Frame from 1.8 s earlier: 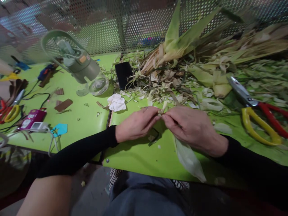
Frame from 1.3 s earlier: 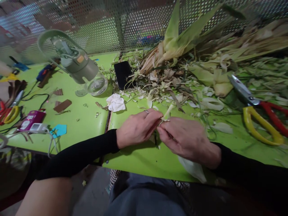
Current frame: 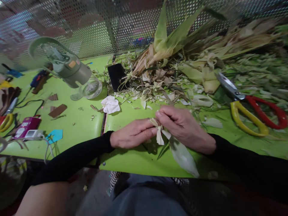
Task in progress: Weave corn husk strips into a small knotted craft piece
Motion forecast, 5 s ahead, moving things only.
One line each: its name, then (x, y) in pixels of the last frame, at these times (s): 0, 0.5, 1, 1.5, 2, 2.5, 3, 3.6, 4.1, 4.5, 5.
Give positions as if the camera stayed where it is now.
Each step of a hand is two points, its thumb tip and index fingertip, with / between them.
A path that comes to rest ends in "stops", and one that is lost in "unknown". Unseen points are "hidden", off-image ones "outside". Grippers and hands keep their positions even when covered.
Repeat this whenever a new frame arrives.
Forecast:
knotted corn husk cross: (160, 130) (161, 129) (152, 116) (154, 123) (151, 115) (152, 113) (154, 109) (157, 114) (152, 121) (142, 93) (156, 91)
left hand: (160, 128)/(160, 134) (161, 129)/(162, 133) (154, 119)/(155, 123) (155, 125)/(156, 128) (150, 116)/(152, 117) (152, 119)/(151, 118) (153, 111)/(156, 113) (157, 119)/(160, 114) (155, 128)/(153, 113) (144, 96)/(137, 93) (157, 101)/(155, 92)
right hand: (155, 110)/(168, 122) (154, 114)/(164, 122) (155, 111)/(151, 111) (159, 117)/(174, 126) (154, 116)/(163, 114) (152, 120)/(159, 125) (156, 113)/(159, 119) (154, 107)/(155, 106) (156, 122)/(169, 128) (178, 94)/(180, 97) (155, 87)/(158, 87)

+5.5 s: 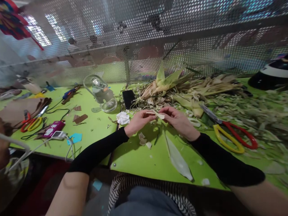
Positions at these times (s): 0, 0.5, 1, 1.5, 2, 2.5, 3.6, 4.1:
knotted corn husk cross: (157, 115) (152, 119) (154, 126) (160, 137) (159, 136) (157, 130) (146, 122) (176, 108)
yellow-green husk cluster with stub: (194, 107) (194, 107) (194, 107) (194, 107) (194, 107) (194, 107) (199, 102) (200, 102)
left hand: (158, 116)/(156, 115) (153, 118)/(151, 119) (158, 130)/(158, 130) (163, 143)/(160, 142) (161, 140)/(161, 142) (160, 132)/(162, 136) (145, 122)/(145, 124) (179, 106)/(175, 108)
right hand: (158, 113)/(158, 113) (152, 121)/(155, 125) (183, 100)/(186, 103) (165, 112)/(165, 106) (174, 109)/(172, 110) (194, 98)/(194, 100) (201, 89)/(199, 92) (207, 86)/(203, 88)

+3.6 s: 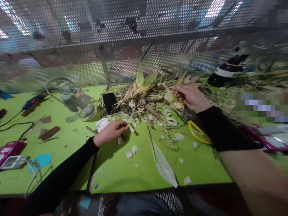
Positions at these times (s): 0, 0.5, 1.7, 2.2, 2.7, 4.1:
knotted corn husk cross: (129, 126) (155, 109) hidden hidden hidden (144, 113)
yellow-green husk cluster with stub: (175, 101) (175, 101) (177, 102) (177, 95) (179, 102) (159, 108)
left hand: (128, 126)/(128, 127) (157, 106)/(154, 109) (177, 95)/(175, 98) (196, 116)/(200, 114) (129, 113)/(129, 112) (145, 104)/(143, 108)
right hand: (175, 88)/(173, 91) (179, 86)/(176, 88) (175, 95)/(171, 100) unknown

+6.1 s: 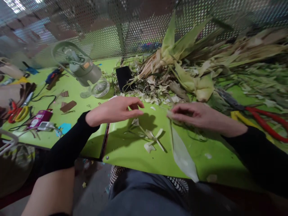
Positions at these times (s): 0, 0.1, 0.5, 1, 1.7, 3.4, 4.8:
broad pale husk leaf: (184, 157) (184, 157) (182, 157) (210, 141) (206, 140) stops
yellow-green husk cluster with stub: (199, 86) (199, 86) (199, 86) (199, 86) (199, 86) (193, 83) (205, 91)
short pale husk piece: (171, 115) (170, 120) (178, 101) (194, 98) hidden hidden hidden
long yellowish husk strip: hidden hidden hidden hidden hidden outside (222, 107)
left hand: (144, 111)/(143, 108) (146, 106)/(145, 105) (166, 116)/(171, 114) (181, 111)/(179, 111) (172, 60)/(173, 58) (225, 26)/(222, 35) (210, 117)/(215, 112)
right hand: (170, 116)/(171, 117) (169, 120)/(169, 121) (179, 102)/(183, 105) (194, 90)/(195, 93) (180, 101)/(179, 106) (188, 72)/(193, 65) (274, 40)/(256, 82)

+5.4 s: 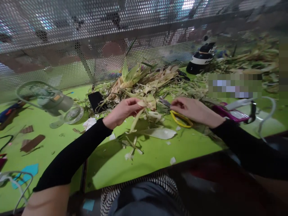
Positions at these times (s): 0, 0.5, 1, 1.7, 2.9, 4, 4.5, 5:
large red and yellow scissors: (176, 112) (178, 112) (166, 97) (161, 112) (167, 113) (169, 116) (165, 100) (159, 109)
long yellowish husk strip: (140, 112) (143, 109) (144, 106) (131, 105) (120, 103) (129, 118) (145, 103) (147, 102)
left hand: (146, 105)/(142, 107) (137, 99)/(136, 101) (143, 97)/(140, 99) (134, 95)/(136, 102) (135, 96)/(128, 103) (143, 107)/(132, 113) (140, 98)/(134, 98) (140, 100)/(137, 105)
right hand: (167, 108)/(170, 108) (184, 117)/(188, 114) (148, 108)/(162, 109) (151, 116)/(164, 115) (158, 118)/(170, 117) (160, 123)/(170, 122) (146, 112)/(157, 109) (154, 108)/(152, 104)

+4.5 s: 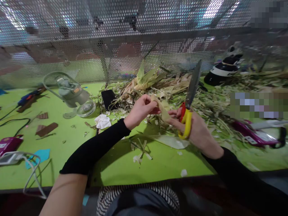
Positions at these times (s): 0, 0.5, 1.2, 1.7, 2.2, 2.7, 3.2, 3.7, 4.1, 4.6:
large red and yellow scissors: (187, 109) (175, 117) (197, 100) (167, 113) (176, 106) (166, 110) (165, 113) (166, 112) (170, 107) (169, 118)
long yellowish husk strip: (162, 109) (163, 108) (166, 101) (157, 114) (155, 102) (147, 89) (146, 98) (146, 98) (146, 96) (156, 100)
left hand: (157, 103)/(152, 102) (157, 105)/(154, 110) (146, 106)/(148, 103) (160, 120)/(159, 121) (152, 97)/(150, 101) (144, 93)/(142, 94) (145, 102)/(145, 103) (146, 100)/(145, 101) (144, 96)/(143, 97) (155, 108)/(153, 105)
right hand: (164, 118)/(173, 116) (170, 115)/(168, 110) (175, 101)/(185, 104) (154, 115)/(163, 114) (163, 107)/(170, 111) (155, 113)/(169, 114) (155, 114)/(168, 118) (157, 114)/(168, 120) (169, 112)/(175, 113) (156, 93)/(158, 97)

